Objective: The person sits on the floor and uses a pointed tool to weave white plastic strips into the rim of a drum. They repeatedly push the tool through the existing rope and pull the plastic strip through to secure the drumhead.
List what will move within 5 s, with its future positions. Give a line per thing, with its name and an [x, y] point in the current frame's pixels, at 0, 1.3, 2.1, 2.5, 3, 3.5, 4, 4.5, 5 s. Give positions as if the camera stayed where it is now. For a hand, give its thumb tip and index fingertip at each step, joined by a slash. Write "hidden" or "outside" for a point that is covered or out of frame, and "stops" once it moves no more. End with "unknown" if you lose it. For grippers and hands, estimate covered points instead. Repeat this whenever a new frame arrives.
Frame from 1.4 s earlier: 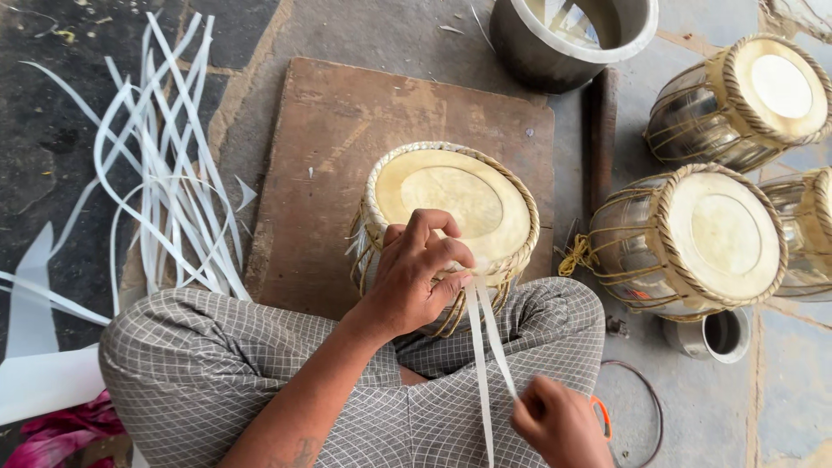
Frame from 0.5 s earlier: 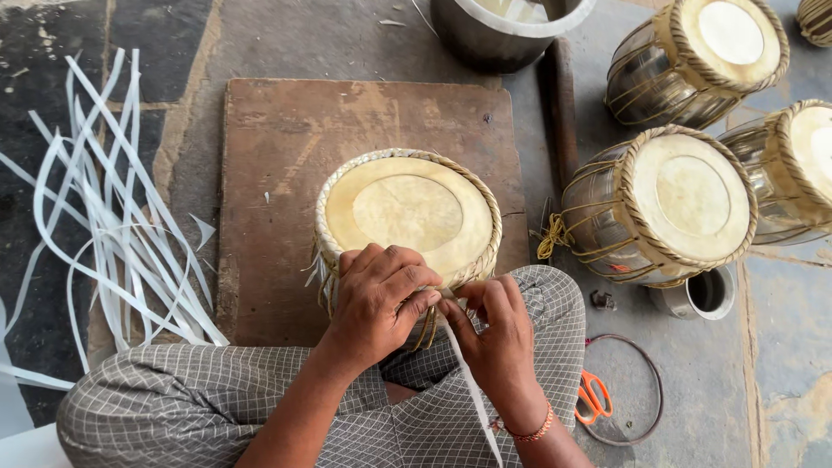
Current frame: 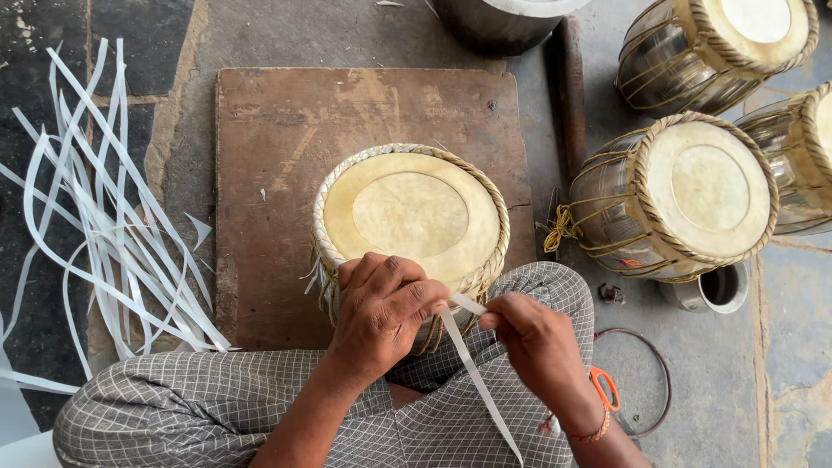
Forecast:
tabla drum with partly white braided rim: [411, 224] [414, 236] [409, 241] [413, 240] [408, 244] [411, 246] [403, 248] stops
awl with dark wooden handle: hidden hidden [688, 273] [505, 224] [437, 246] [416, 277] [426, 277] stops
white plastic strip with crooked tip: [481, 386] [481, 386] [481, 386] [481, 386] [481, 386] [481, 386] [446, 448] [410, 450] [408, 444]
white plastic strip with pointed tip: [474, 308] [465, 375] [473, 411] stops
left hand: [448, 304]/[446, 294] [448, 332]/[426, 314] [428, 324]/[418, 321] [425, 317]/[421, 297] [407, 316]/[402, 290] [398, 314]/[398, 289] [396, 365]/[385, 372] [404, 398]/[415, 402] [383, 395]/[403, 399]
right hand: [481, 318]/[491, 316] [497, 434]/[501, 413] [734, 270]/[725, 211] [531, 191]/[530, 170] [444, 175]/[416, 182] [410, 243]/[414, 268] [455, 255]/[447, 237] [416, 434]/[412, 427] [473, 439]/[475, 446]

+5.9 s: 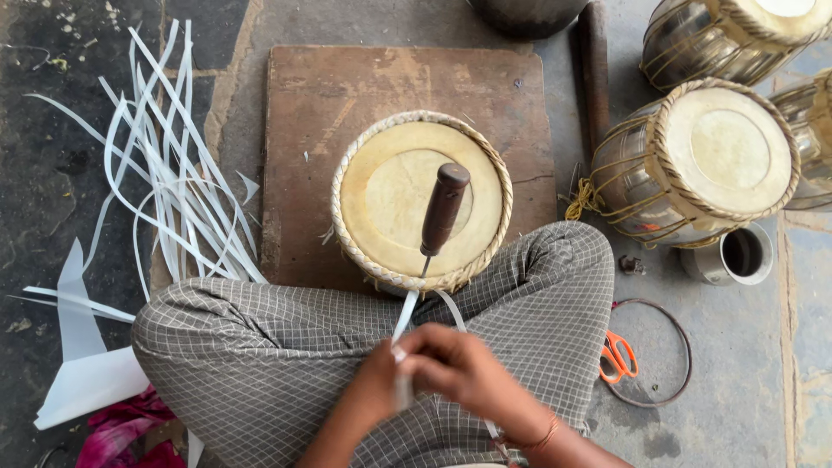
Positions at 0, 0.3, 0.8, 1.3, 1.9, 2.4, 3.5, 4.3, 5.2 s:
tabla drum with partly white braided rim: [421, 203] [421, 203] [421, 203] [421, 203] [428, 185] [427, 185] [430, 178] [437, 185] [440, 186]
awl with dark wooden handle: [441, 216] [441, 216] [441, 216] [441, 216] [469, 188] [457, 169] [472, 409] stops
white plastic strip with crooked tip: [400, 351] [381, 352] [392, 348] [423, 330] [441, 308] [452, 297] [421, 284] [468, 189] [481, 143]
left hand: [436, 369]/[439, 351] [409, 299]/[406, 294] [411, 303]/[409, 297] [413, 297]/[411, 291] [436, 278]/[427, 266] [445, 271]/[462, 247] [431, 255]/[430, 237] [447, 267]/[435, 254] [441, 282]/[433, 263]
right hand: [402, 363]/[396, 360] [360, 437]/[351, 423] [372, 436]/[363, 425] [396, 406]/[391, 392] [503, 135]/[477, 119] [458, 139]/[460, 104] [451, 260]/[465, 231] [435, 264]/[434, 243] [455, 429]/[440, 408]

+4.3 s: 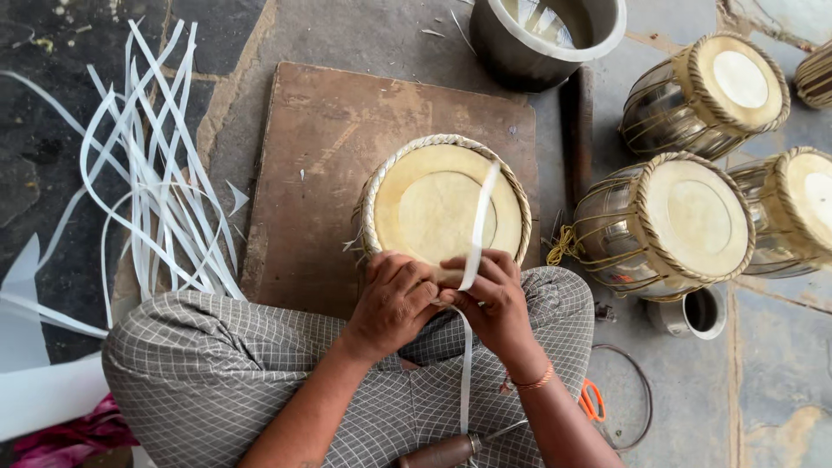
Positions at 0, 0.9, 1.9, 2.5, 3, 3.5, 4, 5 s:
awl with dark wooden handle: [455, 450] [469, 440] [453, 218] [476, 233] [476, 233] [476, 233] [476, 233] [461, 232]
white plastic strip with crooked tip: [480, 227] [492, 183] stops
white plastic strip with pointed tip: [465, 377] [465, 377] [465, 377] [465, 377] [441, 399] [438, 382] [421, 353] [422, 353]
left hand: [450, 300]/[439, 287] [441, 314]/[437, 295] [449, 302]/[446, 276] [446, 306]/[442, 285] [456, 311]/[441, 292] [424, 319]/[421, 334] [459, 365]/[460, 348] [439, 319]/[437, 313]
right hand: [439, 297]/[440, 276] [447, 465]/[433, 442] [439, 223]/[446, 219] [475, 302]/[485, 292] [429, 353]/[444, 356] [491, 390]/[483, 406] [457, 367]/[459, 354] [455, 243]/[487, 180]

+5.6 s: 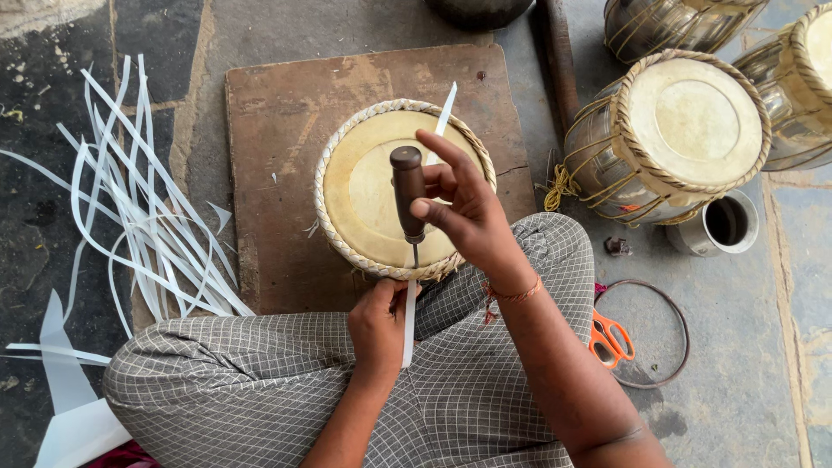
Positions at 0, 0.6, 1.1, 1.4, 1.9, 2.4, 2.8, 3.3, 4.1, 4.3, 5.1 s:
awl with dark wooden handle: [410, 203] [425, 161] [434, 422] [445, 440] [445, 440] [445, 440] [413, 440] [447, 142] [313, 127] [343, 129] [367, 152]
white plastic strip with pointed tip: [410, 325] [417, 319] [410, 294] [412, 257] [463, 189] [489, 178] [431, 170] stops
left hand: [415, 287]/[407, 292] [414, 289]/[432, 277] [407, 281]/[411, 261] [413, 280]/[413, 264] [420, 287]/[412, 270] [430, 288]/[419, 271] [436, 297]/[433, 265] [435, 286]/[428, 260] [430, 269]/[420, 269] stops
right hand: [412, 212]/[424, 135] [444, 124]/[450, 74] [448, 422]/[424, 392] [420, 274]/[434, 252] [425, 275]/[424, 247] [500, 171]/[484, 171] [407, 460]/[400, 444] [507, 109]/[519, 74] [367, 157]/[365, 121] [386, 134]/[403, 92] [409, 181]/[422, 149]

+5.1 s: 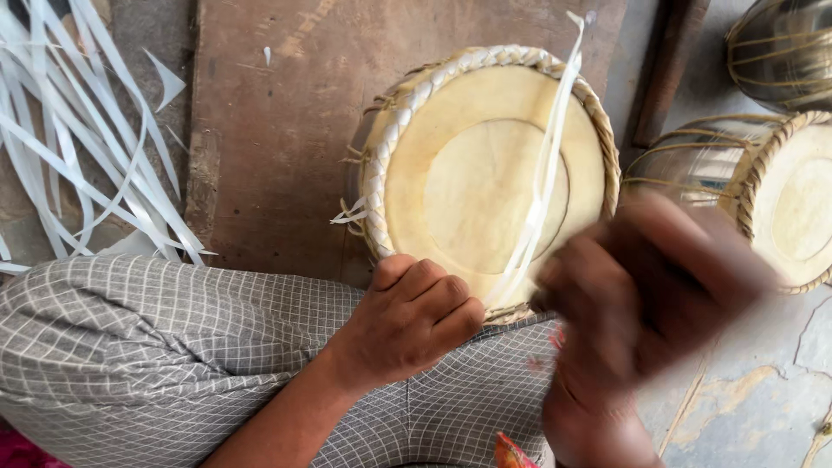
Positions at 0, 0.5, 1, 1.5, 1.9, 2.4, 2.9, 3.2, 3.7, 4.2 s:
tabla drum with partly white braided rim: [486, 185] [480, 192] [478, 196] [479, 198] [476, 189] [479, 190] [480, 190] [479, 182] [484, 195] [470, 189]
awl with dark wooden handle: [624, 279] [606, 440] [590, 441] [607, 371] [597, 398] [539, 403] [606, 376] [567, 376] [485, 392] [530, 446]
white plastic strip with pointed tip: [550, 182] [550, 182] [550, 182] [550, 182] [550, 182] [550, 182] [550, 182] [550, 182] [550, 182] [536, 272]
left hand: [468, 310]/[466, 317] [468, 320]/[469, 319] [471, 321]/[467, 322] [473, 322]/[465, 325] [468, 315]/[459, 323] [465, 323]/[469, 315] [466, 324]/[467, 315] [470, 318]/[467, 309] [480, 282]/[471, 270] [535, 347]/[530, 326]
right hand: [569, 264]/[626, 227] outside/[685, 453] [594, 462]/[577, 397] [615, 388]/[581, 335] [602, 422]/[574, 352] [525, 430]/[543, 382] [598, 395]/[566, 334] [555, 406]/[547, 339] [496, 403]/[476, 343] [562, 402]/[527, 369]

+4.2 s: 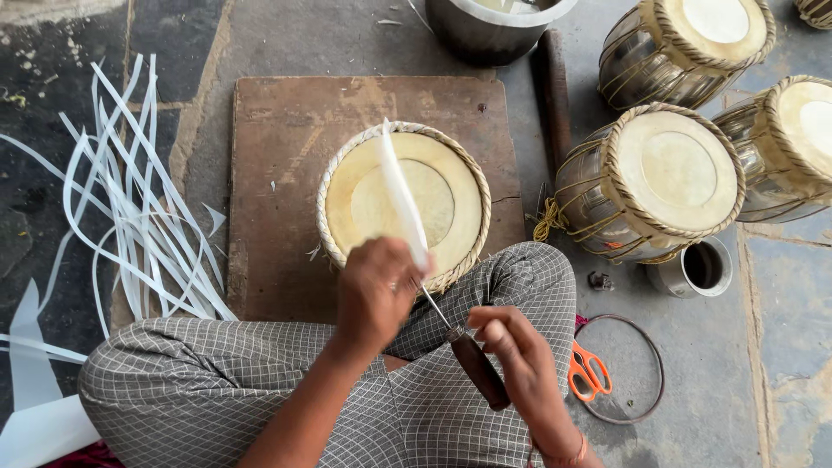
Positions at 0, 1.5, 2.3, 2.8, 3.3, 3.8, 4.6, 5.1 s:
awl with dark wooden handle: [471, 358] [474, 351] [445, 355] [441, 355] [441, 365] [452, 451] [454, 419] [454, 419]
white plastic strip with pointed tip: [411, 221] [425, 298] [409, 268] [403, 256] [389, 249] [417, 260] [436, 353] [438, 337]
left hand: [431, 268]/[426, 258] [475, 340]/[468, 339] [394, 281]/[379, 275] [394, 278]/[381, 284] [412, 283]/[397, 283] [406, 284]/[399, 280] [420, 271]/[401, 260] [423, 259]/[404, 256]
right hand: [491, 325]/[471, 316] [475, 354]/[496, 317] [425, 376]/[430, 327] [422, 374]/[429, 328] [422, 366]/[416, 336] [446, 437]/[442, 407] [473, 292]/[451, 305] [422, 317]/[423, 337]

